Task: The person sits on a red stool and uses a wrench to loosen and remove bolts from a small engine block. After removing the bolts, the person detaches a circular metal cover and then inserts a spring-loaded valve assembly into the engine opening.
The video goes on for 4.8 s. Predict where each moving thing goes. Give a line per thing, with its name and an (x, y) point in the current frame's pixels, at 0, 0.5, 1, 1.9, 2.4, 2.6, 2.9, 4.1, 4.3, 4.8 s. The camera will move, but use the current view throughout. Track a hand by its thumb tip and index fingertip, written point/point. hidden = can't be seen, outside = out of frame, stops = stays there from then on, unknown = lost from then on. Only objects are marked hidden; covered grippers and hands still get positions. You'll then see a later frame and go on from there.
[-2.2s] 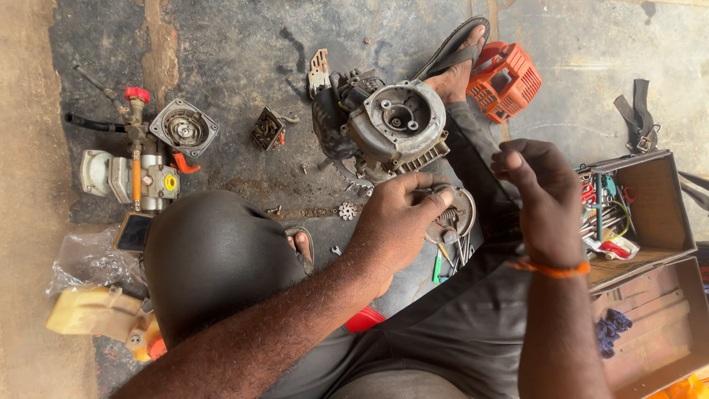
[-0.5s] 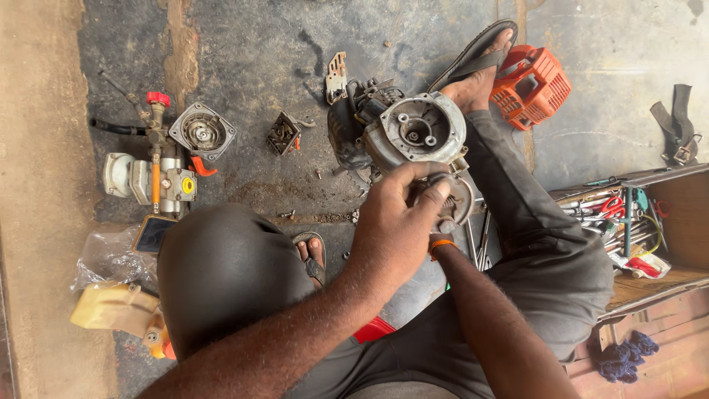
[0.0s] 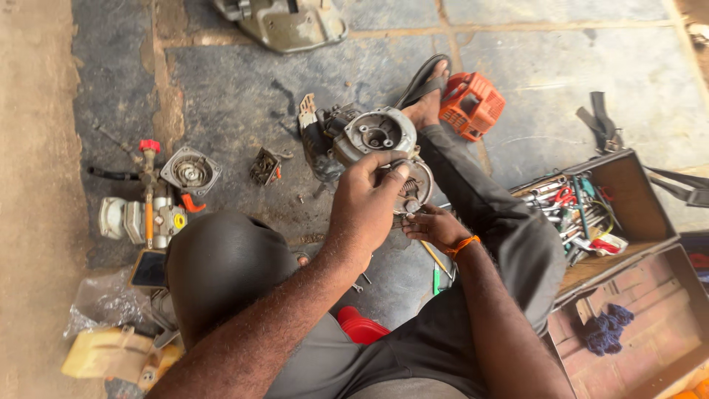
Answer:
round metal clutch assembly with spring: (407, 186) (415, 178) (410, 193) (405, 205) (404, 207) (403, 208) (384, 191) (389, 178) (392, 182) (394, 195)
left hand: (404, 168)/(406, 159) (413, 159)/(414, 151) (411, 178)/(410, 165) (409, 203)/(405, 186) (405, 199)/(396, 185) (400, 191)/(394, 183) (365, 175)/(368, 180) (370, 162)/(368, 164) (375, 167)/(370, 165) (381, 181)/(373, 175)
right hand: (409, 209)/(401, 204) (536, 147)/(518, 153) (462, 161)/(446, 157) (418, 184)/(407, 184) (431, 183)/(414, 187) (432, 173)/(413, 171) (444, 167)/(419, 156) (425, 188)/(400, 181) (413, 204)/(394, 191) (407, 217)/(389, 202)

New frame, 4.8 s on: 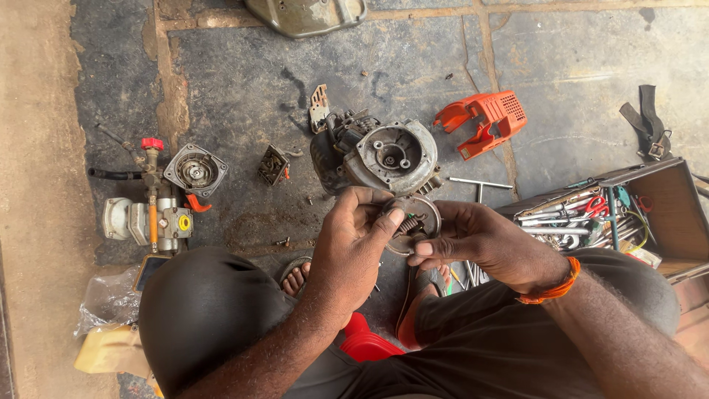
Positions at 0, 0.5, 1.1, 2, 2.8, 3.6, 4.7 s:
round metal clutch assembly with spring: (410, 224) (414, 219) (401, 146) (394, 149) stops
left hand: (396, 212)/(388, 200) (400, 208)/(393, 191) (391, 135)/(377, 131) (383, 139)/(369, 141) (385, 137)/(366, 138) (379, 139)/(360, 131) (374, 138)/(367, 125)
right hand: (423, 251)/(404, 227) (425, 242)/(408, 215) (412, 161)/(413, 153) (402, 161)/(415, 149) (405, 159)/(418, 133) (404, 157)/(410, 136) (409, 164)/(403, 153)

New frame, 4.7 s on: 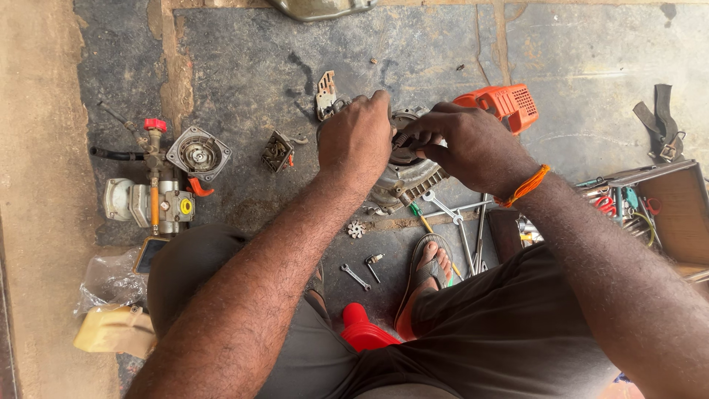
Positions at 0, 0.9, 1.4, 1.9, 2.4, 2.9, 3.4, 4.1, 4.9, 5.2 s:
left hand: (382, 126)/(376, 112) (385, 130)/(375, 111) (396, 125)/(379, 107) (399, 128)/(386, 110) (397, 125)/(393, 114) (401, 124)/(385, 112) (407, 132)/(396, 106) (401, 127)/(387, 115) (390, 129)/(380, 117) (388, 130)/(381, 115)
right hand: (417, 153)/(412, 142) (418, 153)/(417, 142) (414, 151)/(422, 141) (411, 145)/(434, 135) (410, 139)/(434, 130) (420, 149)/(421, 136) (415, 148)/(426, 133) (421, 148)/(429, 130) (418, 124)/(406, 123) (411, 121)/(408, 113)

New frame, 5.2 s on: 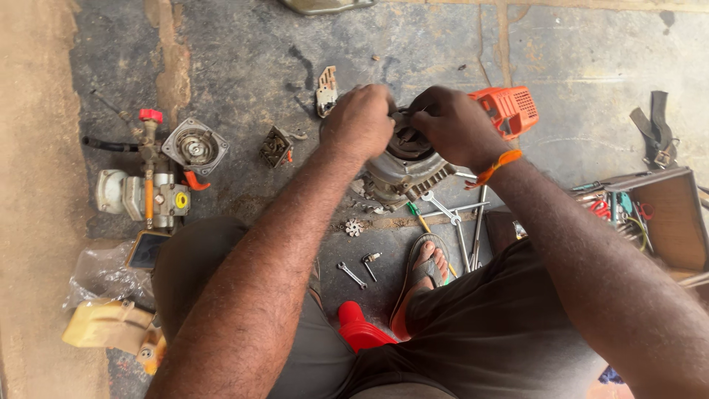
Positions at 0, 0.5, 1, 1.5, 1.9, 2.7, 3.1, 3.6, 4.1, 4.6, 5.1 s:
left hand: (390, 126)/(383, 110) (381, 113)/(374, 97) (392, 101)/(367, 87) (403, 97)/(370, 84) (406, 95)/(374, 82) (406, 102)/(372, 92) (406, 102)/(372, 95) (399, 105)/(365, 92) (406, 116)/(372, 107) (403, 144)/(368, 113) (405, 151)/(378, 120)
right hand: (413, 117)/(411, 109) (396, 124)/(406, 112) (397, 108)/(414, 101) (395, 123)/(416, 116) (401, 126)/(406, 116) (401, 128)/(405, 121) (401, 128)/(410, 125) (398, 114)/(421, 115) (417, 146)/(438, 137) (418, 141)/(445, 134) (423, 143)/(434, 127)

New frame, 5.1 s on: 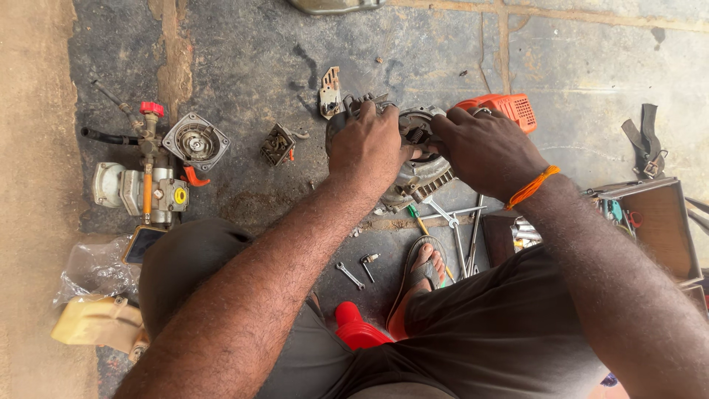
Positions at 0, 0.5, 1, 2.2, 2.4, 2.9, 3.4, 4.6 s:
left hand: (412, 154)/(386, 122) (414, 150)/(416, 132) (415, 150)/(415, 134) (430, 146)/(420, 139) (416, 141)/(413, 131) (409, 113)/(399, 95) (405, 112)/(390, 96) (417, 108)/(388, 95)
right hand: (431, 146)/(441, 131) (448, 141)/(445, 131) (442, 144)/(440, 137) (429, 146)/(450, 138) (433, 143)/(447, 129) (427, 147)/(448, 133) stops

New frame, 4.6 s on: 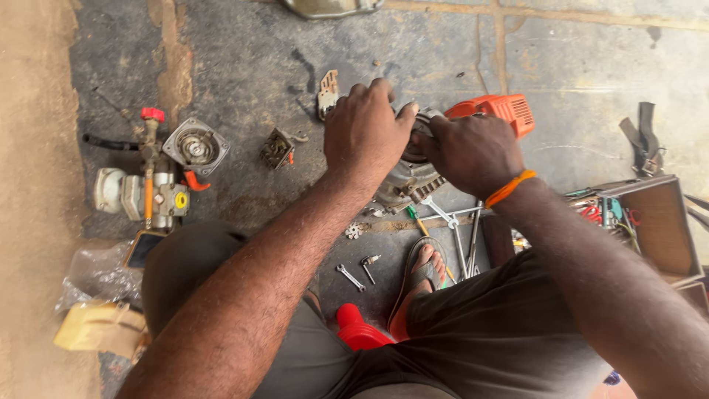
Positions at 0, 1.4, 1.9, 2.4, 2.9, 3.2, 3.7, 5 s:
right hand: (421, 144)/(446, 141) (416, 145)/(435, 135) (418, 148)/(433, 130) (414, 144)/(438, 142) (420, 148)/(435, 137) (418, 146)/(438, 135) (417, 144)/(437, 141) (425, 149)/(439, 129)

